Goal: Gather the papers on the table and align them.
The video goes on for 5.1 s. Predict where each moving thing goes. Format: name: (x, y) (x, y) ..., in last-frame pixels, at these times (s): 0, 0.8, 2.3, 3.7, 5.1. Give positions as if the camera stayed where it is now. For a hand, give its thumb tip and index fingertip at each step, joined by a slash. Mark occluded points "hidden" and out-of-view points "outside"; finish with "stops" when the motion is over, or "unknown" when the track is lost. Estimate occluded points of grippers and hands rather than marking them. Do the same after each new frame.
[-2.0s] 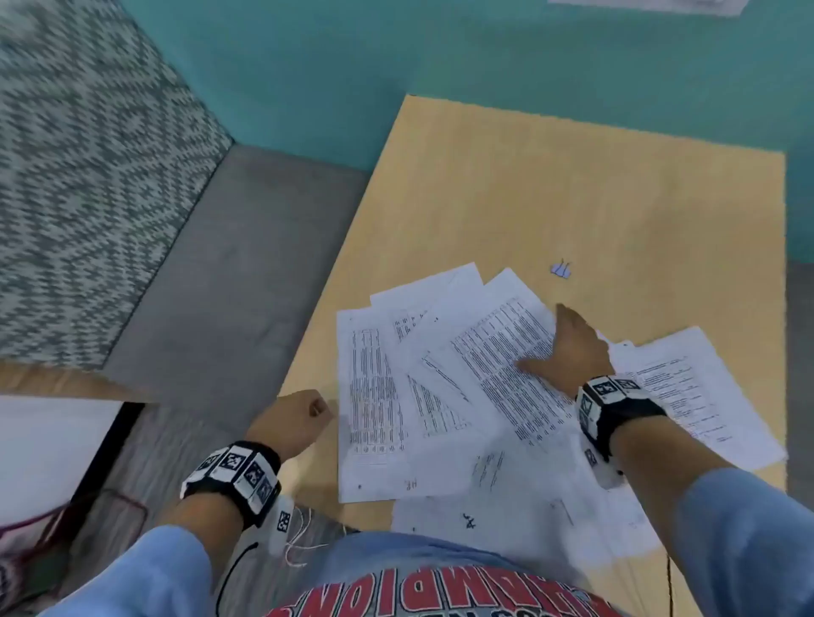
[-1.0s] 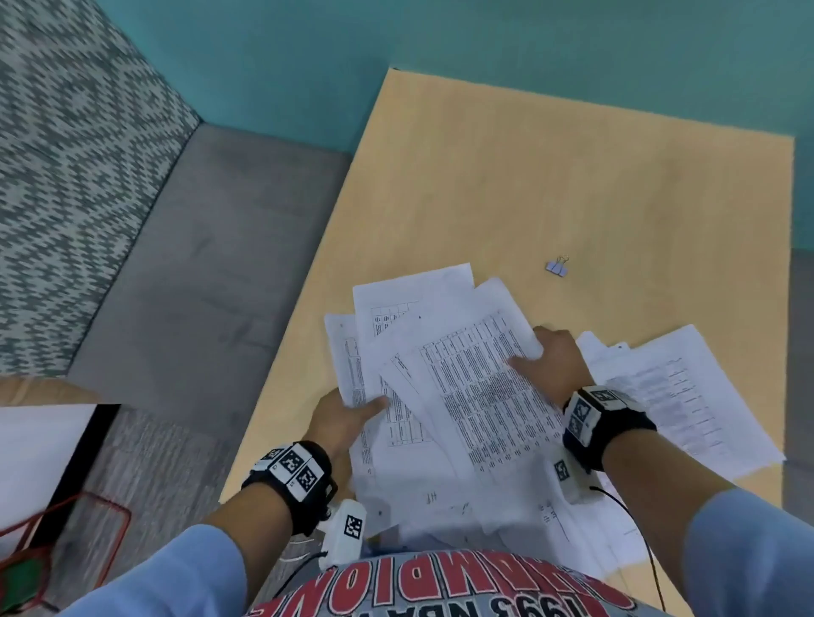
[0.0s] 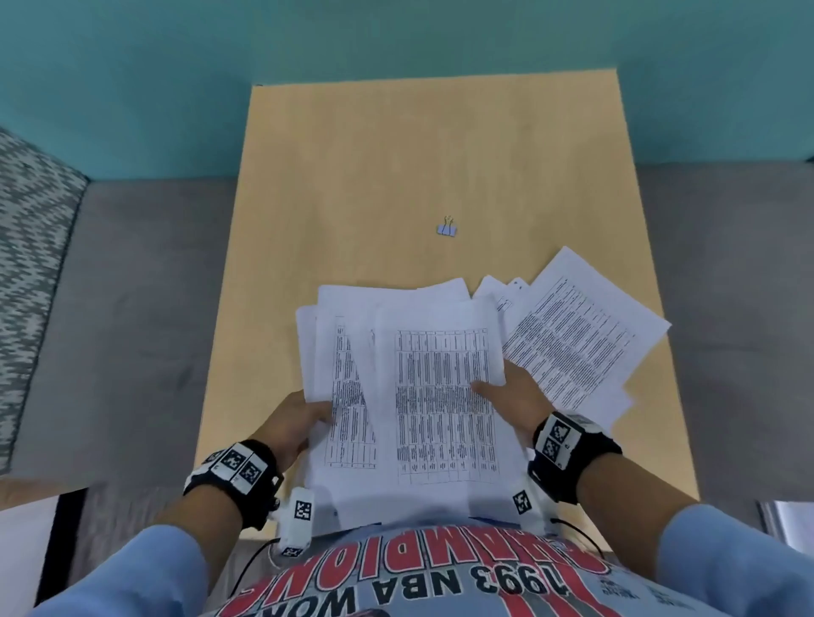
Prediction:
stack of printed papers: (407, 405) (338, 399) (275, 410) (252, 432) (411, 384)
bunch of printed sheets: (579, 337) (554, 363) (529, 392) (382, 413) hidden
left hand: (332, 424)/(342, 414) (303, 403)/(289, 394) (231, 421)/(228, 412) (229, 438)/(226, 429) (340, 375)/(340, 342)
right hand: (473, 382)/(474, 366) (587, 349)/(644, 392) (586, 375)/(600, 388) (425, 383)/(433, 378) (477, 374)/(465, 350)

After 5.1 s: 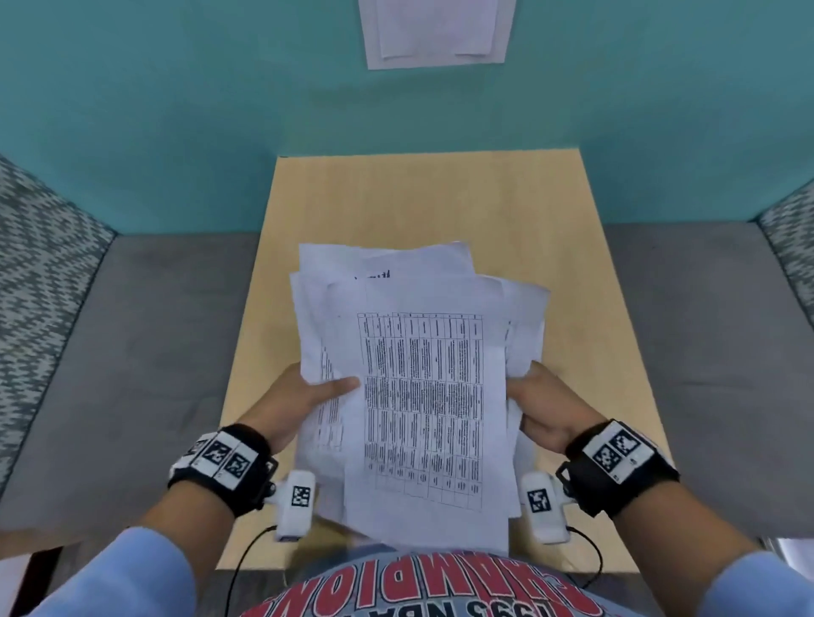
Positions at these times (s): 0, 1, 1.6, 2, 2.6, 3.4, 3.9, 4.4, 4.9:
stack of printed papers: (420, 397) (497, 317) (470, 341) (468, 326) (491, 343) (485, 307) (470, 340) (476, 348) (479, 354)
left hand: (358, 387)/(357, 361) (414, 347)/(396, 327) (400, 361)/(393, 330) (405, 344)/(399, 314) (465, 360)/(466, 293) (379, 334)/(380, 315) (382, 361)/(381, 352) (384, 354)/(387, 344) (399, 349)/(425, 341)
right hand: (477, 387)/(466, 368) (558, 363)/(560, 327) (534, 359)/(538, 340) (530, 342)/(535, 329) (514, 353)/(514, 344) (577, 336)/(591, 306) (565, 368)/(553, 352) (567, 352)/(562, 345) (511, 384)/(513, 310)

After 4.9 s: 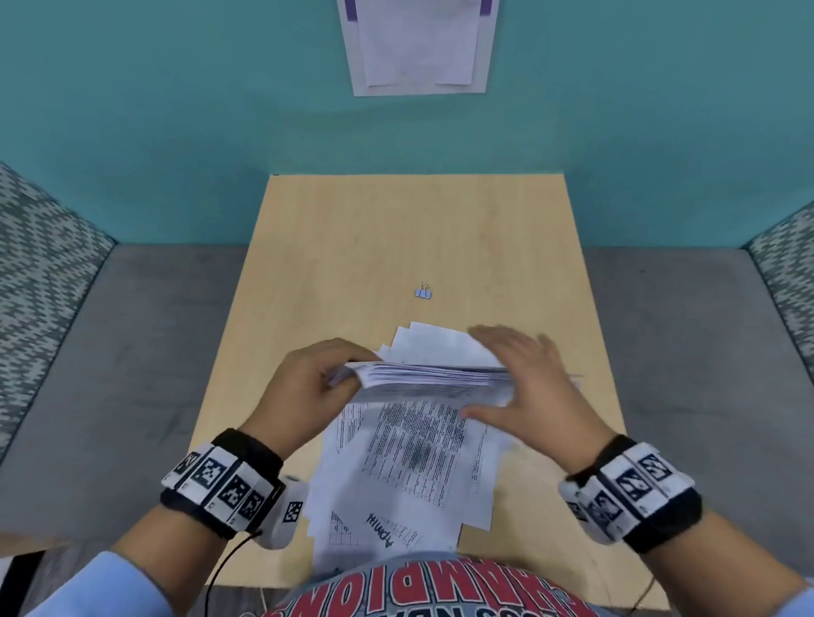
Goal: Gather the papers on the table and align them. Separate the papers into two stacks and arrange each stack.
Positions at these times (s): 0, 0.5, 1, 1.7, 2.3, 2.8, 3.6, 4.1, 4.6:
stack of printed papers: (430, 379) (451, 332) (434, 343) (421, 349) (299, 353) (270, 364) (253, 394) (257, 388) (243, 379)
bunch of printed sheets: (410, 458) (410, 458) (410, 458) (410, 458) (420, 429) (444, 445) (448, 410) (435, 471) (436, 456)
left hand: (353, 372)/(377, 365) (378, 368)/(371, 320) (402, 364)/(394, 360) (396, 383)/(387, 373) (275, 363)/(269, 368) (246, 380)/(247, 373) (229, 416)/(226, 407) (232, 402)/(231, 394) (214, 392)/(214, 385)
right hand: (460, 411)/(467, 337) (490, 346)/(492, 321) (465, 357)/(463, 349) (459, 374)/(461, 372) (441, 424)/(494, 425) (490, 446)/(514, 436) (494, 380)/(503, 384) (463, 435)/(485, 458) (471, 413)/(482, 403)

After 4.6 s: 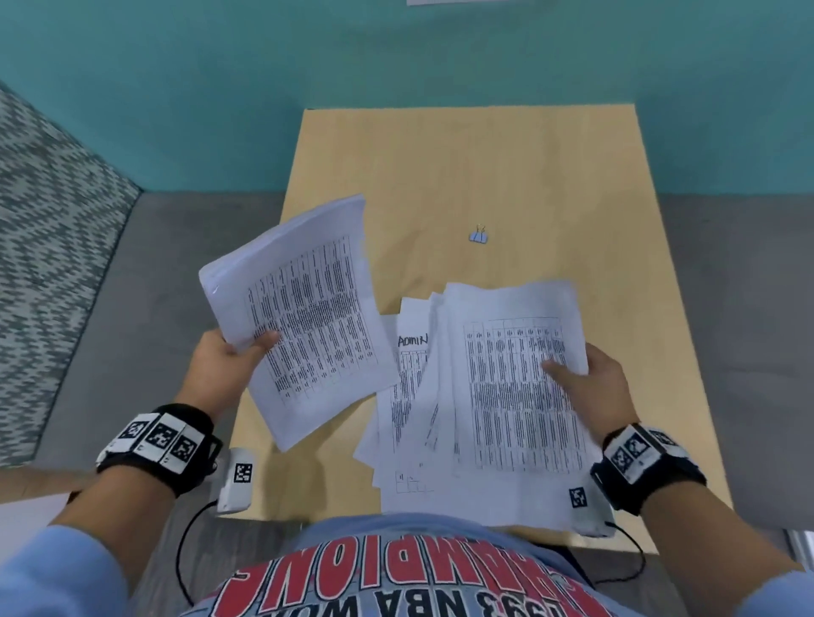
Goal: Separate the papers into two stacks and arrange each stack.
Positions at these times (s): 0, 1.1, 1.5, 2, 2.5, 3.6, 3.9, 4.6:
stack of printed papers: (305, 318) (288, 324) (288, 321) (315, 326) (524, 357) (511, 342) (524, 369) (698, 367)
bunch of printed sheets: (511, 401) (451, 419) (467, 411) (548, 382) hidden hidden hidden hidden
bunch of printed sheets: hidden hidden hidden (413, 463) (413, 463) (413, 463) (413, 463) (453, 405)
left hand: (276, 331)/(277, 323) (257, 338)/(256, 331) (258, 337)/(257, 330) (287, 331)/(285, 322) (474, 356)/(466, 324) (474, 358)/(455, 338) (489, 376)/(482, 364) (430, 407)/(364, 390)
right hand: (545, 359)/(554, 350) (474, 401)/(495, 373) (496, 383)/(504, 374) (579, 351)/(582, 324) (577, 312)/(553, 282) (546, 367)/(552, 349) (558, 383)/(562, 353) (743, 375)/(741, 369)

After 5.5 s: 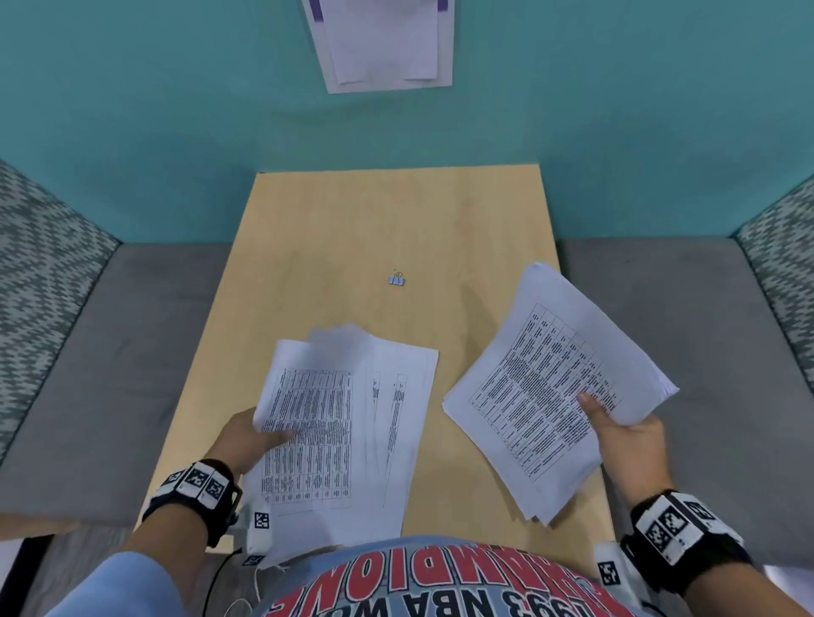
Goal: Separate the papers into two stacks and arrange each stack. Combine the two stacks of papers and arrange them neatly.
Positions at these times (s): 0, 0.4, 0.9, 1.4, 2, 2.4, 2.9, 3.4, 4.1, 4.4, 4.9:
stack of printed papers: (549, 391) (533, 384) (529, 382) (536, 389) (536, 389) (496, 349) (400, 377) (404, 342) (388, 338) (391, 345) (406, 361)
bunch of printed sheets: (337, 435) (321, 436) (323, 441) (353, 443) (348, 438) (303, 337) hidden hidden hidden hidden hidden
left hand: (296, 431)/(282, 421) (274, 427)/(266, 425) (292, 439)/(286, 426) (317, 452)/(305, 420) (328, 439)/(295, 411) (261, 378)/(269, 357) (341, 378)/(340, 345) (367, 374)/(363, 344) (347, 351)/(344, 331) (357, 348)/(342, 307) (386, 340)/(377, 328)
right hand: (580, 396)/(582, 405) (564, 387)/(583, 405) (559, 390)/(563, 400) (564, 395)/(568, 399) (566, 388)/(571, 396) (521, 347)/(532, 354) (448, 349)/(429, 342) (434, 358)/(447, 347) (421, 344)/(419, 335) (429, 350)/(435, 325) (421, 358)/(426, 360)

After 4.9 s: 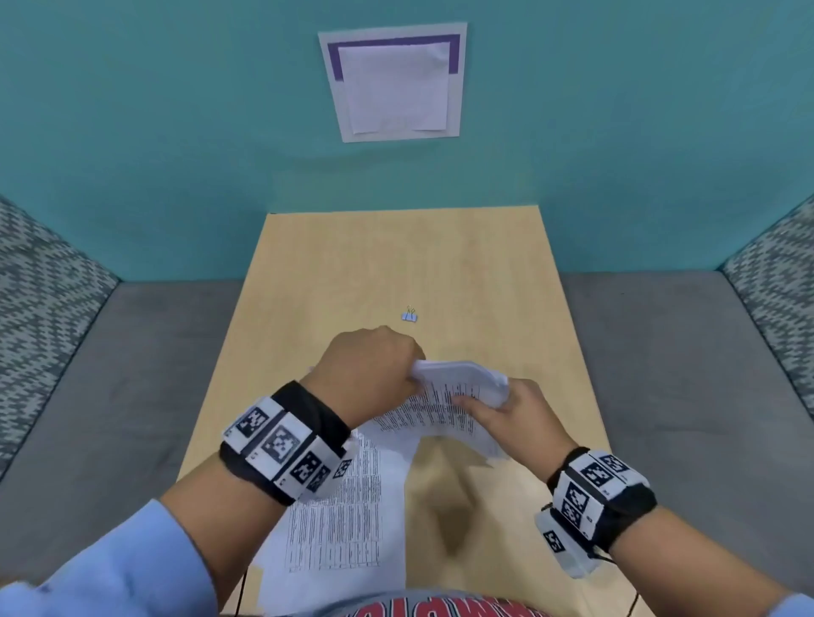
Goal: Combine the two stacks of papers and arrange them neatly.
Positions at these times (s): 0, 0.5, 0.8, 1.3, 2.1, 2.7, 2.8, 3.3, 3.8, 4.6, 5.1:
stack of printed papers: (443, 401) (450, 339) (445, 336) (438, 390) (449, 384) (472, 379) (477, 375) (527, 372) (548, 386) (438, 394) (432, 388)
bunch of printed sheets: (337, 515) (337, 515) (337, 515) (337, 515) (337, 515) (337, 515) (337, 515) (349, 486) (376, 484) hidden hidden
left hand: (423, 380)/(413, 367) (356, 353)/(357, 324) (366, 364)/(366, 326) (370, 402)/(367, 391) (392, 372)/(415, 366) (431, 374)/(426, 358) (438, 379)/(431, 363) (335, 472)/(275, 473) (348, 487)/(318, 476) (381, 387)/(373, 353) (386, 411)/(375, 395)
right hand: (455, 397)/(462, 399) (528, 364)/(522, 334) (534, 348)/(533, 329) (499, 399)/(499, 389) (468, 396)/(464, 327) (500, 377)/(499, 354) (496, 381)/(499, 362) (559, 352)/(563, 359) (581, 367)/(586, 366) (499, 354)/(488, 340) (470, 386)/(466, 376)

